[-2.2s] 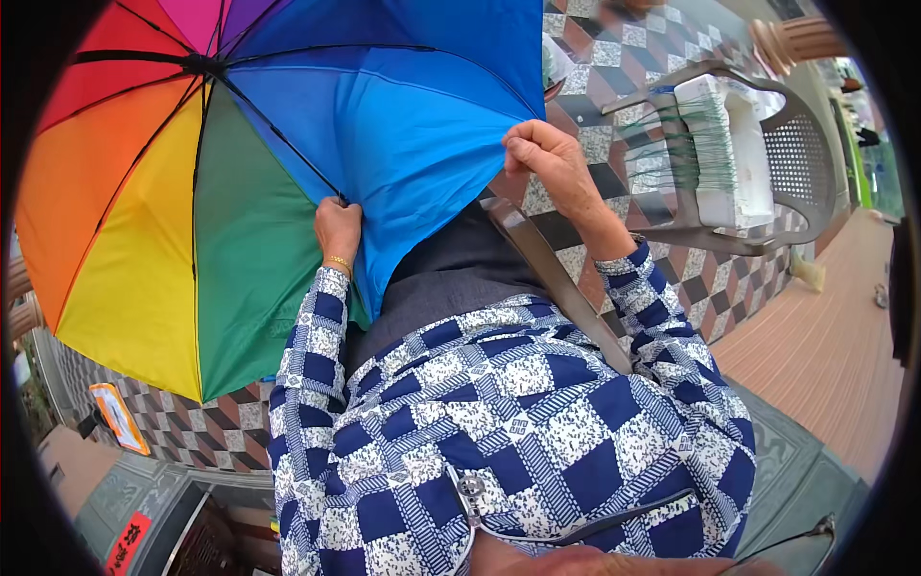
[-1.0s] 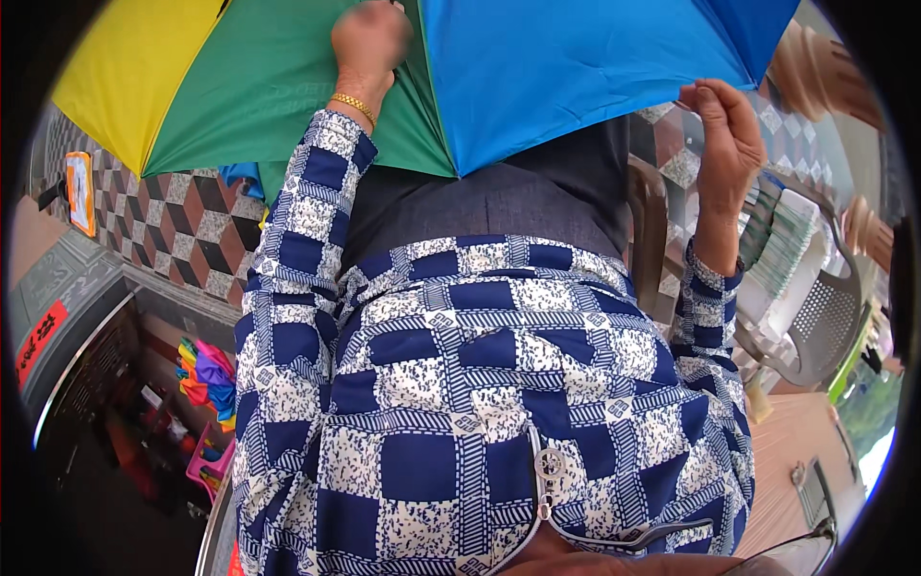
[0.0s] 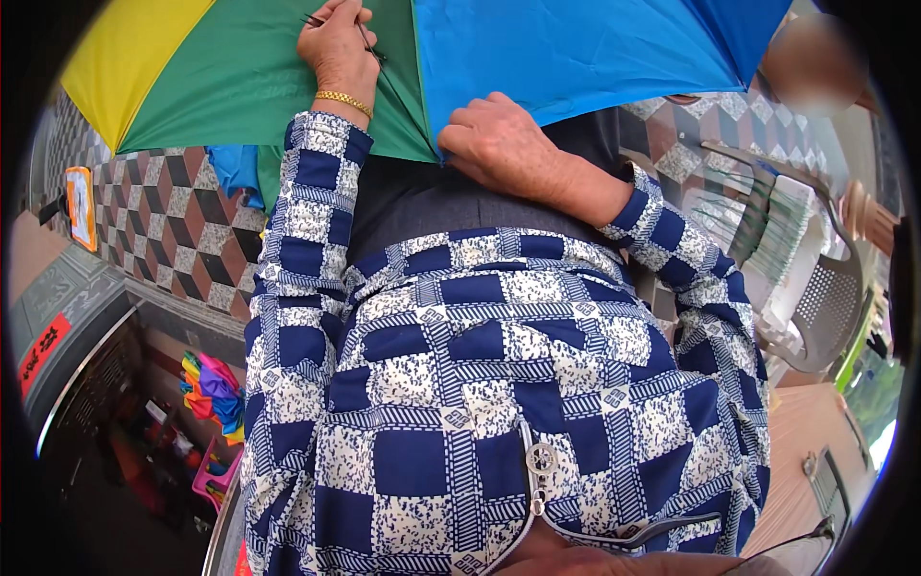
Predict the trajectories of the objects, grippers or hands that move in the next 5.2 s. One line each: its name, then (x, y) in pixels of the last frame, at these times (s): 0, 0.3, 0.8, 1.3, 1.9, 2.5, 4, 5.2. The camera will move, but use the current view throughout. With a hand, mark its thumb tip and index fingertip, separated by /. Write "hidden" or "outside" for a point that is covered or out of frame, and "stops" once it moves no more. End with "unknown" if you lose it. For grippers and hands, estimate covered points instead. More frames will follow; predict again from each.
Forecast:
rainbow umbrella: (414, 43) (406, 42) (428, 16) outside outside outside (436, 5) (449, 2)
sewing needle with green thread: (440, 141) (435, 142) (461, 98) (465, 16) (454, 19) (448, 13) (445, 19) (437, 15)
black thread snips: (340, 35) (290, 23) (402, 34) (415, 39) (408, 43) (408, 42) (405, 47) (413, 45)
left hand: outside outside/(319, 2) (435, 30)/(429, 35) (445, 16)/(445, 19) (431, 18)/(432, 22) (435, 15)/(432, 17) (428, 16)/(422, 17) (417, 11)/(426, 20)
right hand: (459, 158)/(458, 146) (449, 150)/(451, 148) (480, 108)/(468, 105) (490, 16)/(478, 9) (469, 25)/(464, 25) (466, 16)/(462, 18) (465, 18)/(460, 21) (455, 31)/(461, 34)

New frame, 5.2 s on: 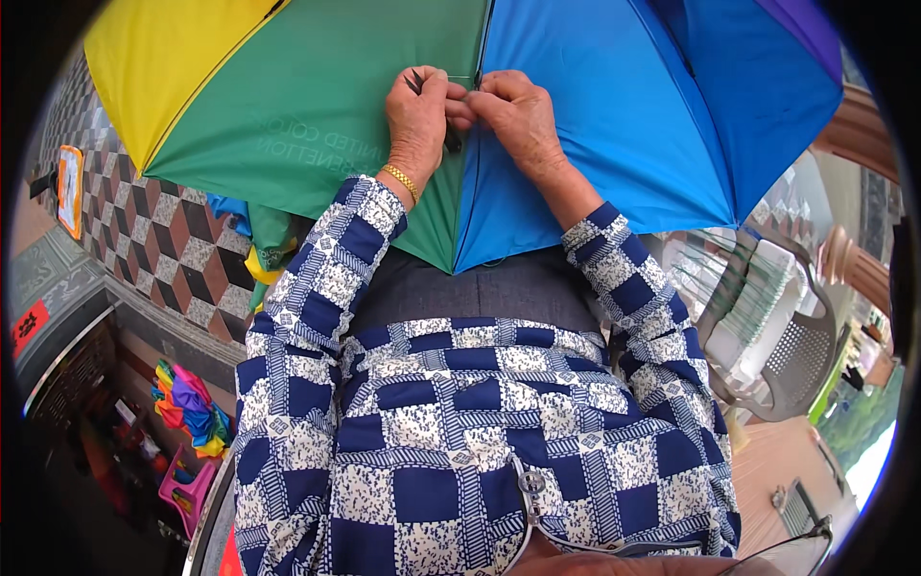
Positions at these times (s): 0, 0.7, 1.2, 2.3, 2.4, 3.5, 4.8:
rainbow umbrella: (475, 65) (475, 67) (475, 68) (474, 68) (474, 69) (473, 79) (451, 97)
sewing needle with green thread: (460, 78) (469, 77) (472, 81) (470, 78) (470, 79) (699, 49) hidden
black thread snips: (432, 107) (438, 103) (442, 95) (439, 100) (439, 100) (433, 110) (420, 121)
left hand: (441, 70)/(448, 81) (452, 73)/(453, 80) (460, 74)/(461, 80) (454, 73)/(457, 80) (454, 74)/(457, 80) (450, 76)/(450, 80) (440, 87)/(441, 96)
right hand: (477, 99)/(481, 101) (482, 100)/(488, 105) (483, 102)/(485, 101) (481, 103)/(483, 102) (481, 103)/(483, 101) (695, 61)/(683, 52) unknown

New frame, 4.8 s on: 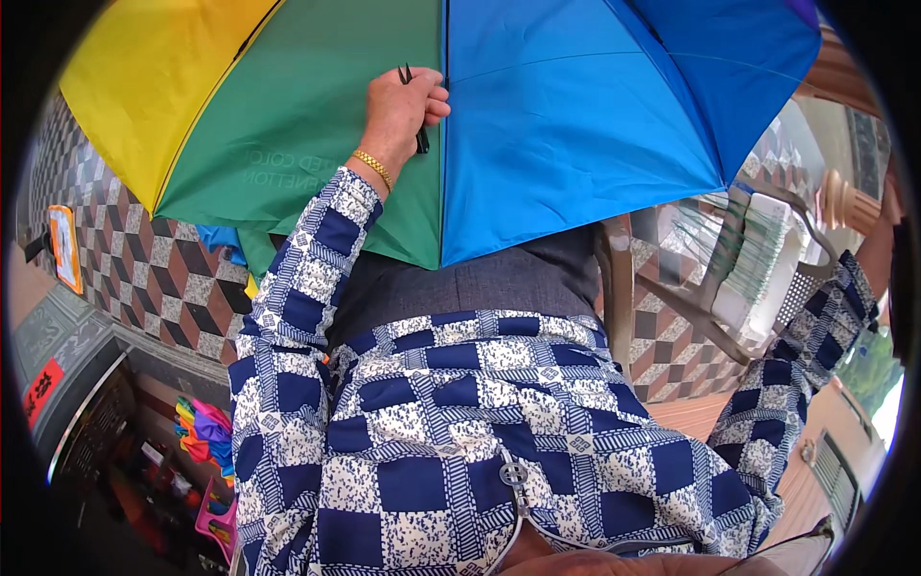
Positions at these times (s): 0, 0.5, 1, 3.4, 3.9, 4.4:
sewing needle with green thread: hidden hidden (743, 54) (450, 72) stops
black thread snips: (416, 109) (428, 68) (406, 110) (406, 114) (408, 113) hidden
left hand: (433, 71)/(435, 80) (439, 70)/(425, 75) (428, 69)/(426, 83) (408, 64)/(410, 72) (408, 63)/(411, 72) unknown

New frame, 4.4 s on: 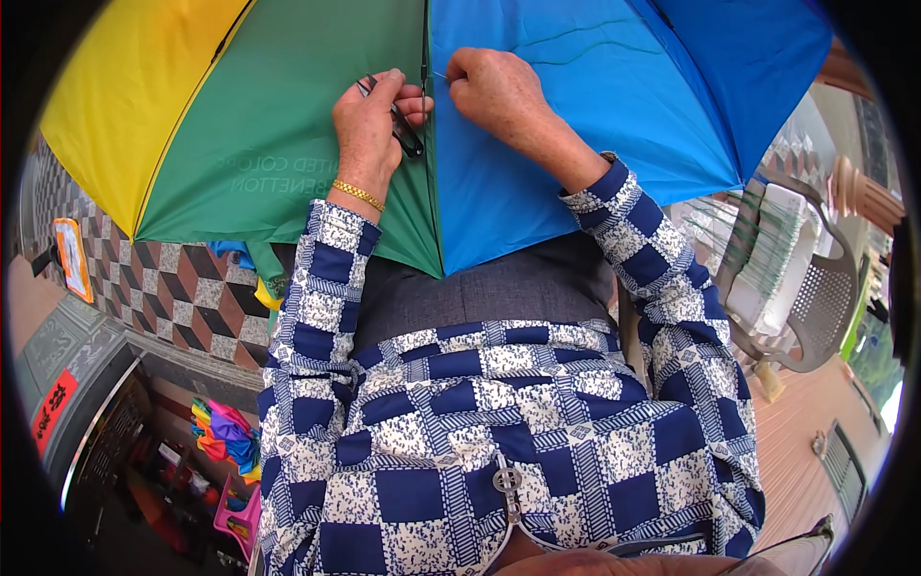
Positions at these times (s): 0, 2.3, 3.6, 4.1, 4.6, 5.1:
sewing needle with green thread: (439, 76) (438, 74) (419, 75) (416, 75) (428, 73) (433, 74)
black thread snips: hidden hidden (404, 123) (405, 122) (400, 103) (400, 93)
right hand: (466, 81)/(456, 76) (464, 80)/(455, 76) (467, 78)/(476, 70) (464, 87)/(466, 84) (469, 99)/(471, 98) (475, 100)/(478, 99)

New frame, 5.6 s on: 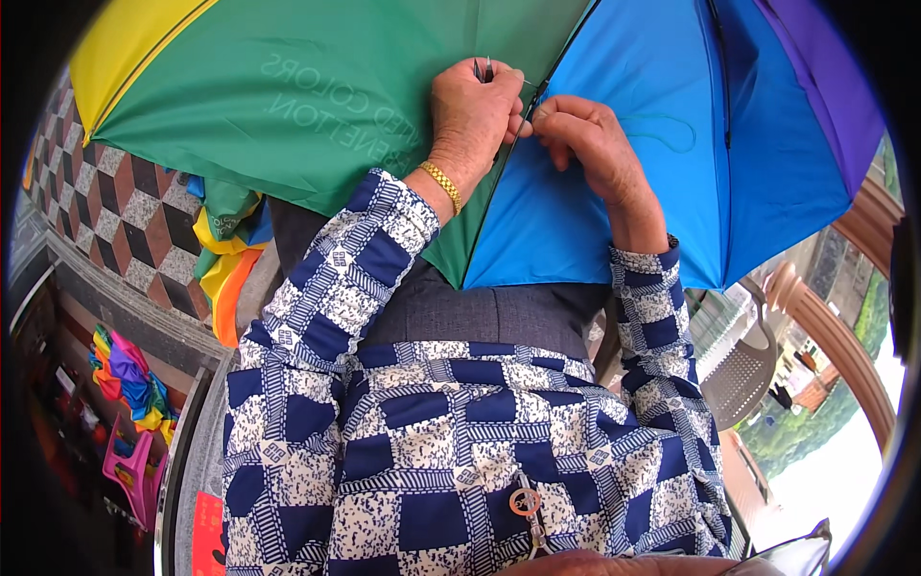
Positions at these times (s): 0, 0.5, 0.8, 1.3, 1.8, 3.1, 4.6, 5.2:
black thread snips: (485, 81) (480, 79) (483, 111) (482, 117) (494, 126) (496, 99) (491, 124) (492, 131)
right hand: (540, 117)/(539, 135) (524, 94)/(514, 116) (540, 125)/(536, 139) (554, 106)/(557, 108) (522, 96)/(512, 111) (545, 114)/(533, 125) (553, 114)/(556, 111) (557, 130)/(559, 126)

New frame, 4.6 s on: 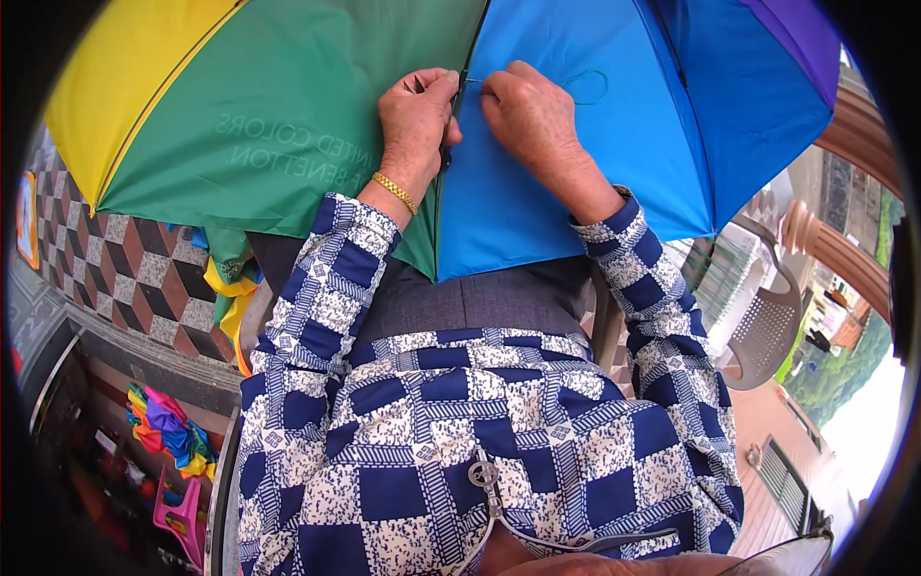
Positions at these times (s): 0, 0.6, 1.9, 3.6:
black thread snips: (435, 122) (438, 128) (441, 129) (442, 140)
right hand: (492, 97)/(495, 94) (494, 111)/(496, 106) (506, 112)/(517, 118) (491, 83)/(491, 82)

